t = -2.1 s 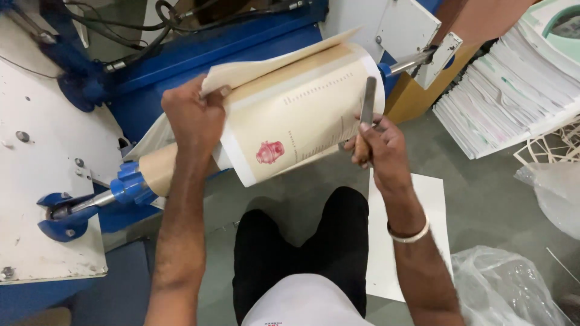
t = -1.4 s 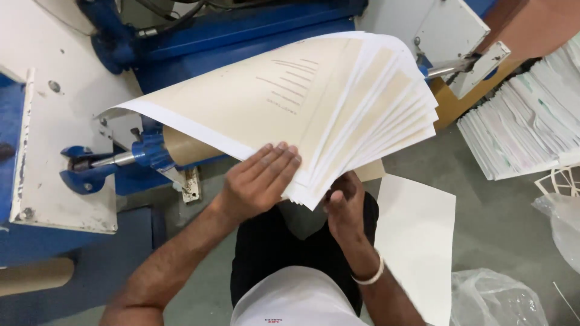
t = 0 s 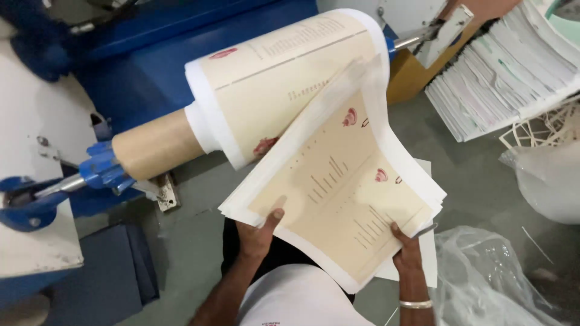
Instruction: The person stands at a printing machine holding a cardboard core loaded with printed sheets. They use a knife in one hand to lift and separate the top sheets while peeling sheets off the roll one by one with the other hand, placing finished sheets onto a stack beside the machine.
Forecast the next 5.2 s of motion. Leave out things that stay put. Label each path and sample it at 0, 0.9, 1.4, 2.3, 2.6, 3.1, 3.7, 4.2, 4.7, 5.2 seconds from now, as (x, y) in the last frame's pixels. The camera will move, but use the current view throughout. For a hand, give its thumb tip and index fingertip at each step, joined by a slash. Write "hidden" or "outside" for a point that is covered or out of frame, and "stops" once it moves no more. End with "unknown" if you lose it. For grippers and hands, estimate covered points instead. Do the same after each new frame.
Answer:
wooden-handled knife: hidden (413, 271) (384, 226) (348, 115) (360, 114) (267, 179) (373, 90) (344, 120) (304, 143) (375, 82)
bunch of cream printed sheets: (337, 181) (402, 214) (399, 223) stops
bunch of cream printed sheets: hidden hidden hidden hidden hidden (290, 74) (281, 47) (272, 29) (282, 56) (278, 44)
left hand: (283, 200)/(268, 183) (330, 149)/(333, 135) (250, 86)/(227, 52) (239, 77)/(218, 43) (228, 88)/(226, 62) (247, 129)/(244, 113) (216, 77)/(227, 69) (197, 64)/(208, 48) (225, 106)/(229, 91) (210, 75)/(218, 64)
right hand: (389, 224)/(396, 212) (399, 258)/(403, 274) (385, 229)/(385, 228) (348, 124)/(345, 118) (359, 119)/(355, 112) (287, 165)/(280, 157) (366, 98)/(362, 93) (341, 124)/(339, 116) (297, 150)/(290, 138) (360, 90)/(357, 83)

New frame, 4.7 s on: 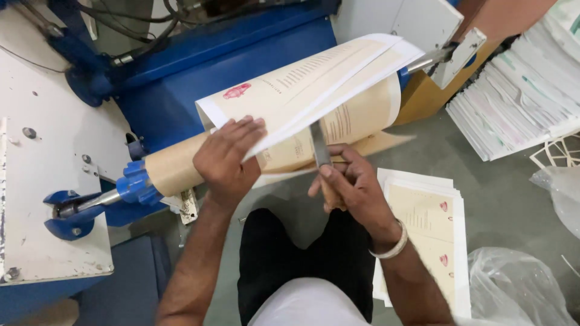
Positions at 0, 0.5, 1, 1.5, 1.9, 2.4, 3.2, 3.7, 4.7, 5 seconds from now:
wooden-handled knife: (324, 163) (391, 105) (367, 131) (321, 162) (375, 105) (324, 149) (360, 162) (369, 141) (386, 114) (316, 175)
bunch of cream printed sheets: (304, 86) (299, 75) (291, 65) (302, 89) (290, 80) (279, 88) (284, 101) (288, 61) (286, 73) (293, 90)
left hand: (252, 131)/(256, 118) (239, 104)/(246, 94) (233, 85)/(236, 77) (260, 121)/(258, 112) (242, 114)/(252, 103) (259, 121)/(254, 118) (257, 144)/(267, 139) (235, 75)/(231, 66) (239, 100)/(243, 89) (249, 142)/(261, 126)
right hand: (318, 169)/(310, 158) (377, 112)/(373, 106) (363, 135)/(361, 127) (319, 170)/(312, 159) (368, 121)/(363, 115) (340, 152)/(324, 148) (368, 170)/(361, 161) (368, 143)/(362, 137) (384, 118)/(379, 112) (318, 173)/(312, 162)

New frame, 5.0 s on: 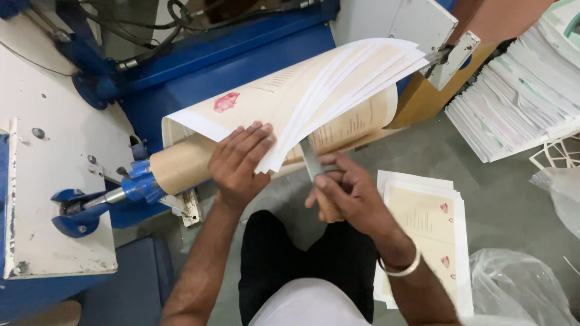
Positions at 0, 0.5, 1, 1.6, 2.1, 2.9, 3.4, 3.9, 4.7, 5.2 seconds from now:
wooden-handled knife: (317, 177) (387, 114) (365, 135) (345, 145) (311, 184) (330, 156) (313, 171) (387, 114) (310, 177) (379, 114)
bunch of cream printed sheets: (295, 95) (288, 89) (286, 69) (288, 70) (286, 104) (288, 96) (283, 108) (284, 89) (281, 105) (273, 92)
left hand: (253, 144)/(265, 129) (241, 110)/(244, 97) (236, 91)/(232, 80) (239, 97)/(237, 91) (256, 153)/(268, 140) (248, 122)/(252, 111) (258, 148)/(265, 134) (247, 118)/(251, 106) (258, 148)/(266, 134) (244, 114)/(245, 104)
right hand: (319, 174)/(313, 164) (377, 117)/(373, 112) (361, 137)/(359, 130) (343, 153)/(341, 141) (318, 174)/(315, 162) (328, 159)/(324, 151) (323, 156)/(318, 147) (372, 126)/(371, 119) (316, 165)/(310, 155) (366, 122)/(365, 113)

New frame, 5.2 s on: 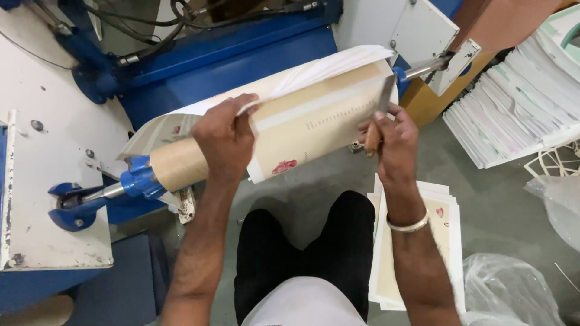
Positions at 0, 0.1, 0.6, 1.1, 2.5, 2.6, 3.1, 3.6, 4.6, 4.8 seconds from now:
wooden-handled knife: (381, 113) (324, 153) (377, 128) (362, 143) (349, 153) (372, 135) (325, 172) (321, 160) (358, 134) (383, 113)
roll of printed sheets on a cardboard core: (281, 129) (281, 135) (284, 128) (281, 129) (285, 124) (282, 124) (283, 141) (284, 135) (283, 127) (282, 130)
bunch of cream printed sheets: (276, 86) (276, 98) (288, 80) (294, 73) (282, 68) (274, 74) (281, 103) (282, 96) (288, 66) (280, 83)
left hand: (246, 107)/(248, 97) (253, 126)/(260, 115) (242, 101)/(245, 89) (242, 98)/(249, 86) (242, 77)/(234, 68) (244, 93)/(234, 83) (257, 137)/(258, 124) (249, 131)/(259, 117) (233, 92)/(229, 78) (241, 108)/(239, 96)
right hand: (368, 120)/(367, 111) (335, 140)/(331, 127) (375, 126)/(373, 121) (353, 148)/(347, 137) (343, 155)/(340, 148) (369, 139)/(365, 134) (322, 175)/(315, 169) (334, 148)/(330, 142) (352, 140)/(347, 135) (371, 123)/(364, 117)

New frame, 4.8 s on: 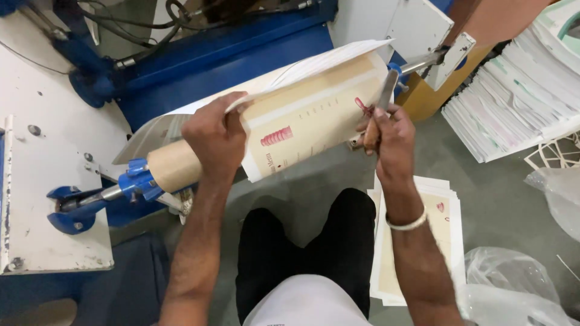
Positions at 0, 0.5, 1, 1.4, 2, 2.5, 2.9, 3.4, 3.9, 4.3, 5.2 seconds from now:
wooden-handled knife: (381, 109) (365, 132) (335, 148) (307, 177) (326, 143) (357, 129) (380, 118) (367, 134) (317, 176) (335, 153) (356, 173)
roll of printed sheets on a cardboard core: (279, 127) (279, 126) (282, 127) (281, 134) (279, 136) (282, 121) (279, 129) (279, 124) (279, 136) stops
bunch of cream printed sheets: (276, 80) (279, 72) (289, 69) (286, 101) (281, 99) (281, 64) (280, 85) (286, 65) (287, 109) (286, 106) (280, 110)
left hand: (238, 105)/(236, 93) (234, 92)/(233, 83) (235, 103)/(237, 94) (260, 143)/(259, 129) (254, 130)/(253, 112) (239, 83)/(234, 72) (248, 112)/(251, 101) (235, 83)/(234, 72) (270, 163)/(266, 143) (269, 155)/(264, 129) (256, 143)/(270, 131)
right hand: (368, 119)/(362, 113) (361, 133)/(357, 130) (330, 157)/(325, 153) (316, 159)/(309, 153) (332, 136)/(329, 128) (429, 147)/(420, 137) (365, 127)/(362, 123) (365, 135)/(362, 132) (317, 178)/(310, 174) (330, 161)/(324, 159) (364, 164)/(370, 153)

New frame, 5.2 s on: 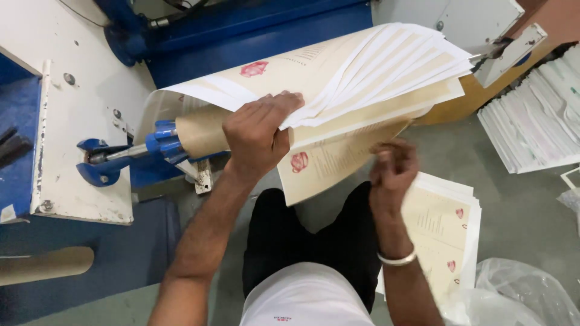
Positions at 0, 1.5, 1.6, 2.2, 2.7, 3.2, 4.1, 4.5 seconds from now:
wooden-handled knife: (382, 156) (449, 261) (453, 285) (433, 306) (423, 248) (422, 122) (383, 121) (404, 99)
roll of printed sheets on a cardboard core: (306, 113) (305, 100) (305, 100) (305, 100) (312, 100) (312, 96) (312, 99) (308, 101)
bunch of cream printed sheets: (317, 72) (400, 162) (435, 178) (432, 231) stops
thin bunch of cream printed sheets: hidden hidden hidden hidden hidden hidden (343, 22) (340, 41)
left hand: (283, 111)/(299, 99) (360, 184)/(355, 176) (400, 194)/(396, 185) (355, 127)/(349, 95) (297, 86)/(281, 56) (303, 91)/(283, 54) (268, 50)/(273, 44) (278, 77)/(283, 70)
right hand: (393, 147)/(400, 136) (420, 248)/(430, 239) (426, 264)/(435, 256) (426, 286)/(426, 294) (421, 252)/(426, 250) (420, 131)/(411, 128) (377, 132)/(369, 126) (396, 103)/(389, 98)

